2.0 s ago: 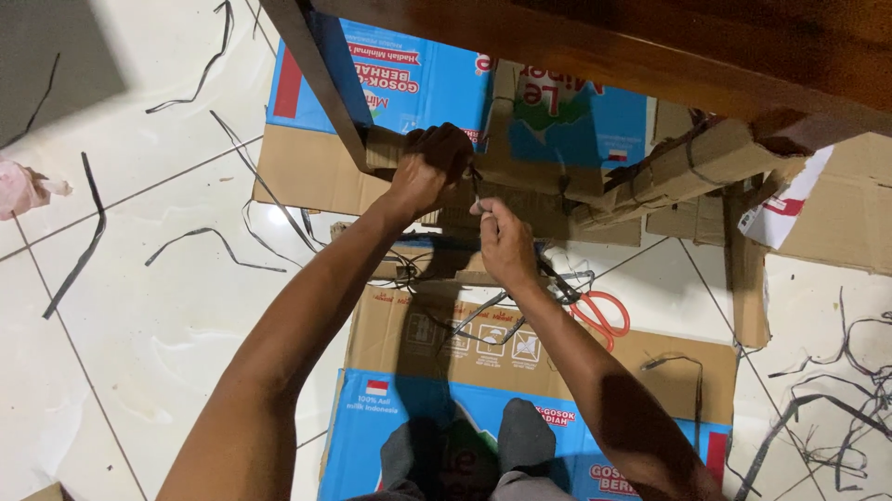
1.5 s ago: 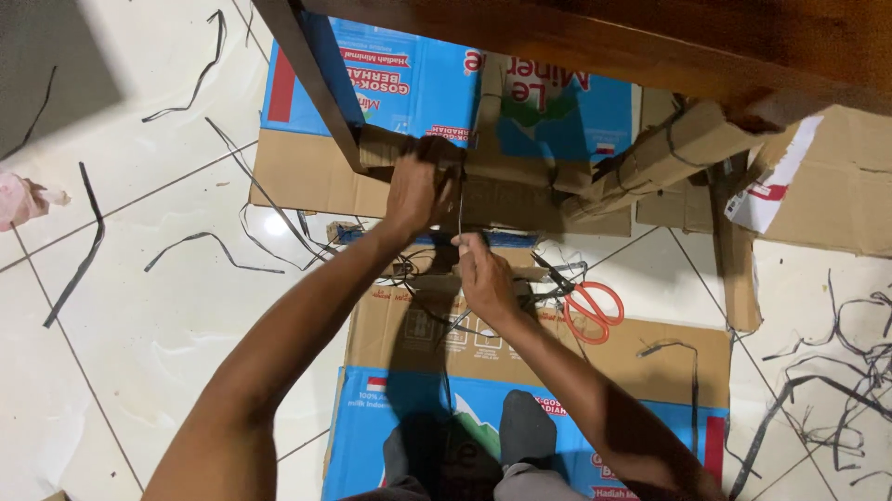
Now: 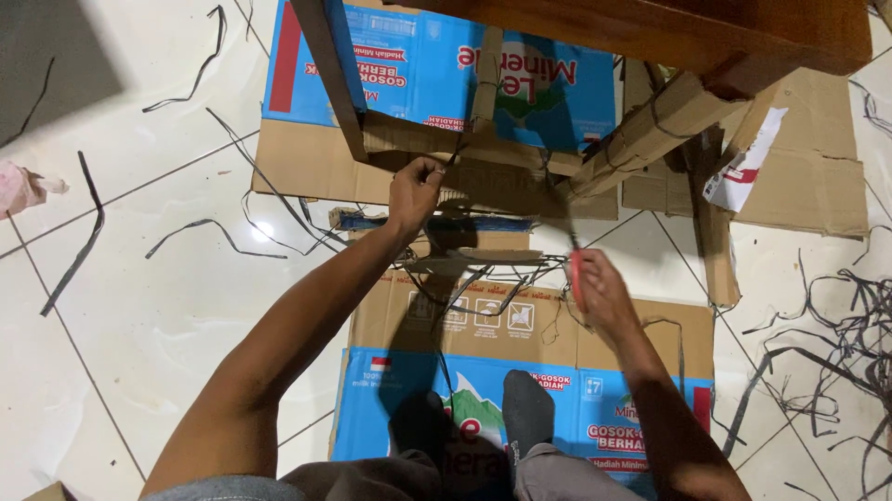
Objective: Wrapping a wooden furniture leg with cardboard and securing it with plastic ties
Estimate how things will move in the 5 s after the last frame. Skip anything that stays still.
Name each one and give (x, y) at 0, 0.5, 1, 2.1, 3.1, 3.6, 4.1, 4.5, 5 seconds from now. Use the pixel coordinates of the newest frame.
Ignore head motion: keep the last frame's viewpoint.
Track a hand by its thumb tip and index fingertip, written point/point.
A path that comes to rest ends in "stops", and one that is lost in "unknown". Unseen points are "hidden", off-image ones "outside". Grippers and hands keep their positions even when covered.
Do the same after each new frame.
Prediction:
orange-handled scissors: (574, 260) (483, 231) (478, 216) (469, 206) (518, 247) (538, 256) stops
long black plastic tie: (445, 170) (436, 167) (430, 166) (433, 175) (468, 220) (467, 228) (463, 243) (476, 236) (512, 199)
left hand: (436, 172)/(442, 174) (433, 171)/(436, 173) (427, 170)/(430, 172) (429, 177)/(436, 174) (469, 221)/(469, 220) (414, 182)/(411, 148) (396, 134)/(399, 121) (395, 140)/(405, 115) (404, 172)/(402, 150)
right hand: (569, 270)/(573, 257) (480, 240)/(481, 241) (476, 228)/(481, 232) (466, 214)/(472, 221) (517, 250)/(520, 233) (477, 234)/(464, 240) (474, 251)/(463, 257) (483, 246)/(475, 245) (515, 210)/(506, 206)

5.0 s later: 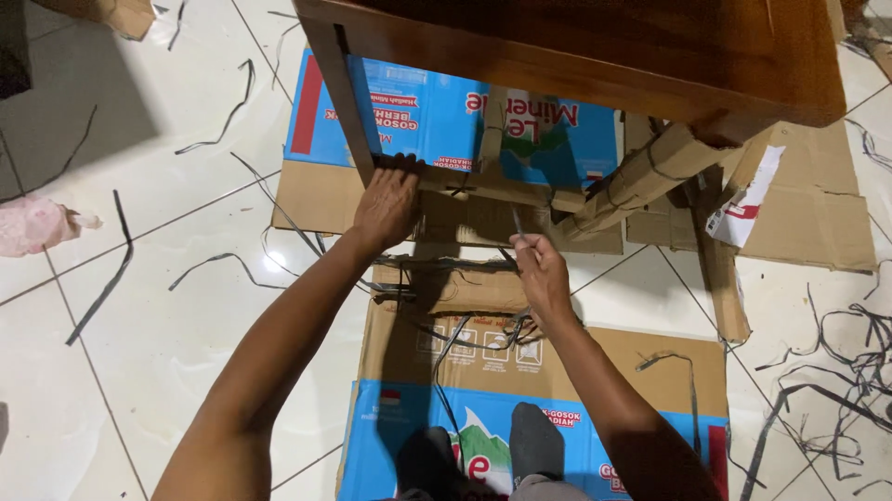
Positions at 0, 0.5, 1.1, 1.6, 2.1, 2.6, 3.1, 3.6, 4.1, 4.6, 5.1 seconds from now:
wooden chair: (571, 63) (571, 63) (571, 63) (566, 63) (554, 62) (569, 61) (592, 49) (570, 47) (568, 78) stops
folded cardboard strip with blue inside: (457, 285) (457, 285) (457, 285) (457, 285) (457, 285) (457, 285) (457, 285) (457, 285) (463, 287) (512, 308) (488, 326)
long black plastic tie: (519, 234) (498, 250) (546, 237) (594, 276) (593, 280) (595, 277) (617, 261) (596, 278) (533, 306) stops
left hand: (416, 208)/(415, 187) (500, 249)/(502, 251) (424, 203)/(430, 205) (369, 143)/(341, 120) (380, 132)/(364, 123) (389, 136)/(374, 133) (412, 177)/(400, 168) (421, 203)/(400, 164) (413, 298)/(407, 289) (418, 275)/(410, 258) (498, 289)/(470, 274)
right hand: (522, 244)/(513, 240) (502, 258)/(491, 264) (544, 249)/(534, 251) (618, 201)/(661, 189) (618, 192)/(665, 167) (624, 184)/(675, 159) (645, 149)/(672, 134) (633, 147)/(677, 141) (514, 306)/(515, 303) (545, 298)/(548, 312) (529, 334)/(524, 340)

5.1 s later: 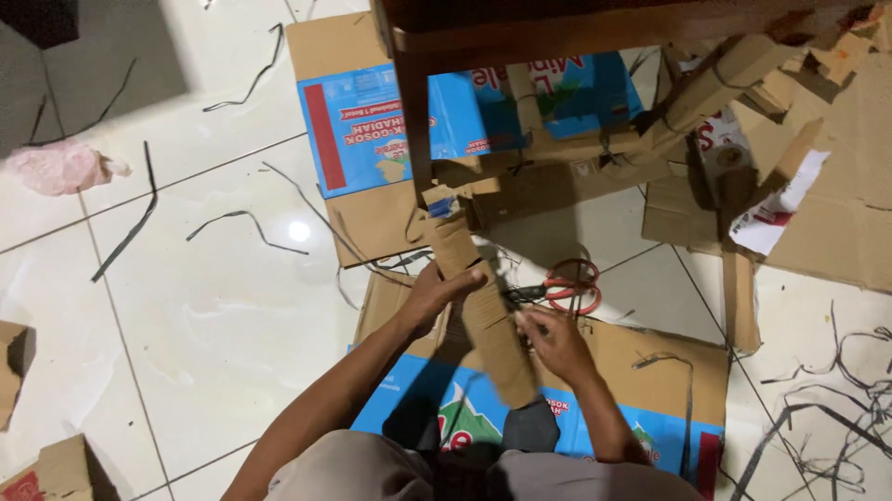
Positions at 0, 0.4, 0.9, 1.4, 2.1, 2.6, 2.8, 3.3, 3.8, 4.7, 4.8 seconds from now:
orange-handled scissors: (555, 289) (555, 289) (543, 293) (722, 268) (653, 373) stops
folded cardboard strip with blue inside: (481, 303) (470, 324) (456, 327) (444, 332) (431, 269) (426, 203) (404, 204) (410, 144) (412, 126) (421, 123) (420, 122)
left hand: (493, 267)/(471, 252) (482, 277)/(465, 275) (461, 280)/(443, 269) (428, 292)/(432, 280) (449, 267)/(411, 225) (430, 237)/(403, 143) (422, 228)/(429, 154) (409, 145)/(350, 71) (404, 157)/(370, 85) (436, 170)/(391, 104) (440, 169)/(393, 103)
right hand: (522, 317)/(518, 323) (577, 276)/(571, 273) (543, 301)/(534, 271) (756, 259)/(740, 255) (535, 298)/(534, 268) (432, 235)/(426, 192) (418, 227)/(403, 182) (443, 163)/(437, 155) (436, 156)/(456, 124) (421, 152)/(451, 121) (427, 146)/(456, 108)

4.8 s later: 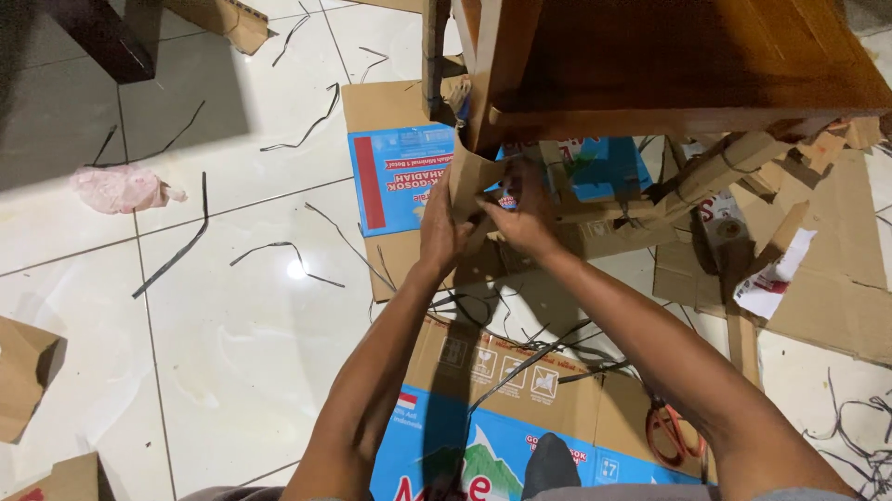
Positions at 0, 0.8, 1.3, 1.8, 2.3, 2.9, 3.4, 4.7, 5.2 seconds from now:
folded cardboard strip with blue inside: (471, 178) (470, 179) (468, 171) (469, 176) (470, 174) (471, 182) (460, 196) (454, 192) (442, 224)
left hand: (483, 219)/(450, 161) (481, 222)/(456, 173) (488, 207)/(464, 178) (501, 220)/(452, 172) (486, 226)/(455, 199) (475, 239)/(455, 201) (468, 240)/(440, 177) (472, 220)/(434, 172) (385, 221)/(401, 235)
right hand: (477, 199)/(504, 170) (448, 184)/(449, 167) (444, 175)/(441, 168) (431, 181)/(432, 162) (430, 173)/(433, 154) (450, 204)/(476, 184) (474, 210)/(472, 198) (466, 265)/(458, 229) (524, 235)/(520, 212)

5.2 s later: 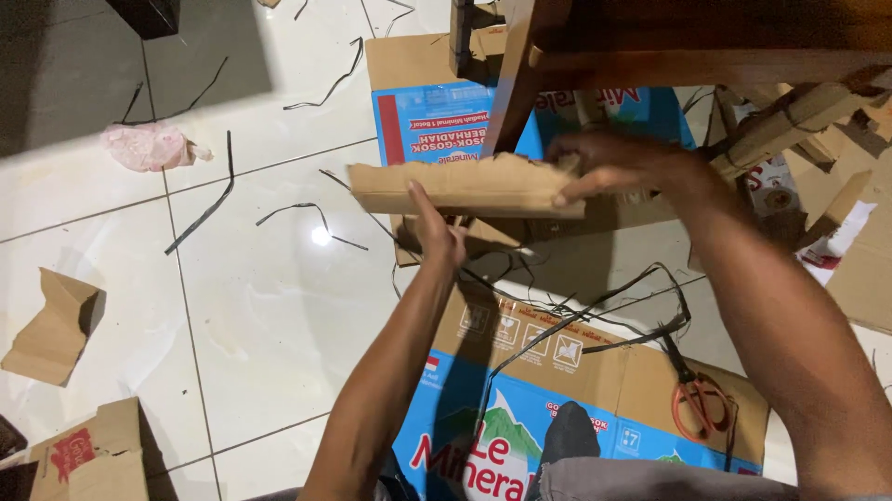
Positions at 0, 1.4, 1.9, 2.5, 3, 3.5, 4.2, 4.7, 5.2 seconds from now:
folded cardboard strip with blue inside: (467, 188) (494, 146) (491, 149) (498, 150) (495, 142) stops
left hand: (407, 184)/(423, 201) (493, 186)/(473, 139) (495, 192)/(473, 134) (504, 198)/(476, 126) (517, 179)/(485, 133) (511, 171)/(491, 127) (500, 152)/(502, 128) (503, 129)/(500, 97) (520, 151)/(507, 114)
right hand: (555, 200)/(550, 175) (527, 137)/(523, 124) (531, 150)/(533, 130) (527, 166)/(535, 160) (525, 145)/(536, 119) (484, 145)/(510, 191) (453, 136)/(453, 162) (473, 191)/(459, 155) (493, 201)/(498, 185)

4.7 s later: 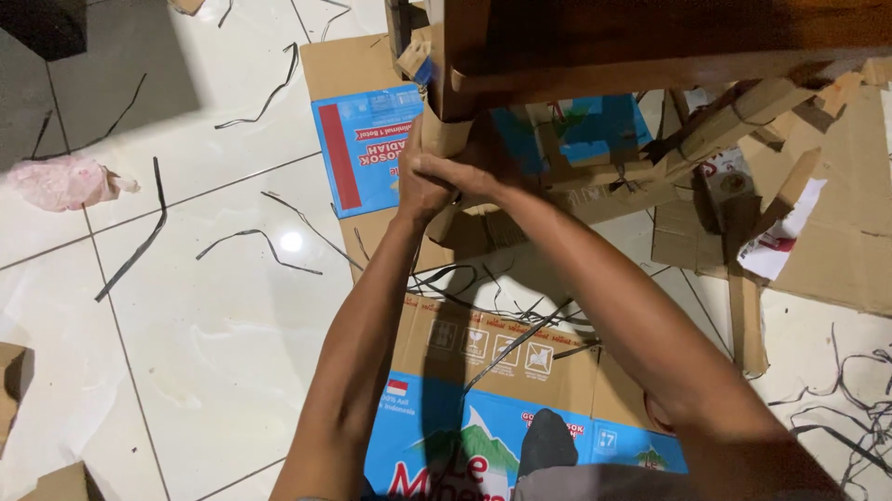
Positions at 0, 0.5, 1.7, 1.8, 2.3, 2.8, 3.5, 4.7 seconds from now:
long black plastic tie: (530, 333) (530, 333) (530, 333) (530, 333) (530, 333) (530, 333) (530, 333) (560, 259)
left hand: (449, 144)/(443, 109) (470, 165)/(453, 127) (468, 160)/(443, 132) (460, 158)/(439, 131) (427, 142)/(424, 127) (445, 145)/(434, 124) (470, 148)/(434, 131) (473, 150)/(436, 130)
right hand: (429, 205)/(411, 167) (449, 216)/(453, 198) (475, 198)/(481, 190) (458, 180)/(462, 172) (384, 129)/(396, 144) (437, 175)/(457, 134) (507, 346)/(488, 347) (486, 288)/(487, 292)

